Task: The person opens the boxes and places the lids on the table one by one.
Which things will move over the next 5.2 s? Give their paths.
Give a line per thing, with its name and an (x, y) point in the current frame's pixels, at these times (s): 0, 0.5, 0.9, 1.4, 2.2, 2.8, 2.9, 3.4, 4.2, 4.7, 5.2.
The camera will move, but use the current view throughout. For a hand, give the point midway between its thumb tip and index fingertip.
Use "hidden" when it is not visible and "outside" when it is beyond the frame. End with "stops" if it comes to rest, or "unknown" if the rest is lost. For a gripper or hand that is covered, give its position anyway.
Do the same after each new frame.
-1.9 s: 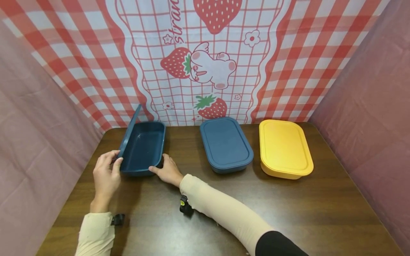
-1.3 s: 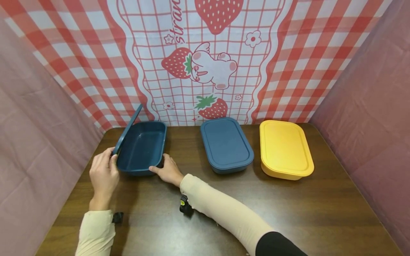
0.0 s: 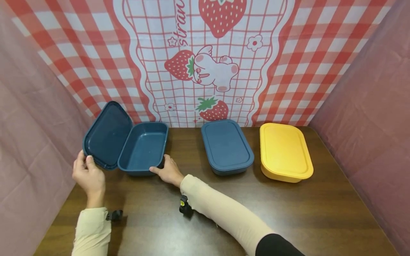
dark blue plastic lid: (108, 135) (104, 137) (102, 139) (101, 142) (103, 145) (104, 146) (105, 146) (106, 147) (106, 148) stops
left hand: (94, 151) (88, 154) (88, 155) (86, 158) (89, 160) (91, 161) (91, 162) (91, 165) (91, 169) (92, 169) (90, 172)

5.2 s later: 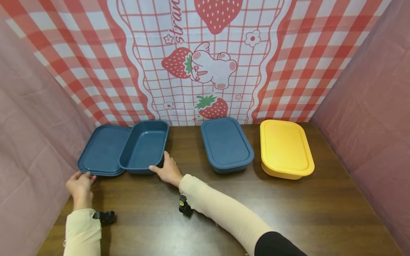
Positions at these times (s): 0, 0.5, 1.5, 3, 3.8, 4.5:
left hand: (91, 172) (90, 172) (97, 172) (100, 173) (98, 172) (104, 158)

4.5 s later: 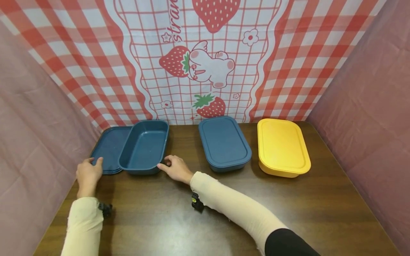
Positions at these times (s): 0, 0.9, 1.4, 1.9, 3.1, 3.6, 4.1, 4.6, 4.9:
left hand: (101, 158) (118, 143) (125, 141) (132, 142) (141, 142) unknown
right hand: (166, 162) (167, 157) (168, 156) (169, 157) (174, 156) (175, 156) (180, 154) (183, 154) (185, 155)

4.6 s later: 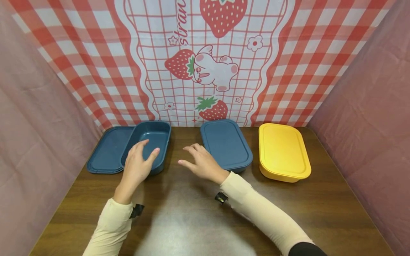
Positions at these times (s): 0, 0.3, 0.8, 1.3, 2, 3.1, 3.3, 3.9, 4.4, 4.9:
left hand: (158, 144) (162, 146) (171, 147) (179, 150) (189, 154) (200, 157) (202, 158) (207, 159) stops
right hand: (185, 155) (187, 156) (190, 156) (193, 159) (199, 159) (209, 157) (211, 157) (216, 155) (219, 155) (223, 153)

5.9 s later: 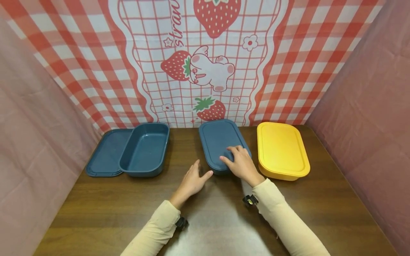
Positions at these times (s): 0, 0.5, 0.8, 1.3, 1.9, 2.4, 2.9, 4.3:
right hand: (227, 153) (232, 151) (234, 150) (240, 149) (245, 149) (246, 150) (247, 151) (246, 159)

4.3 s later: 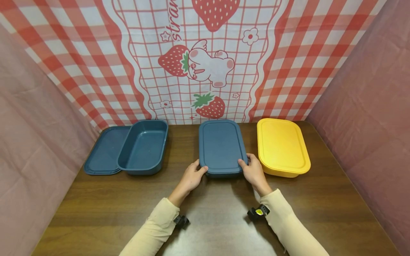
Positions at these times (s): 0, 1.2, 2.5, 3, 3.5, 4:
left hand: (210, 162) (207, 163) (224, 164) (229, 167) (230, 171) (229, 171)

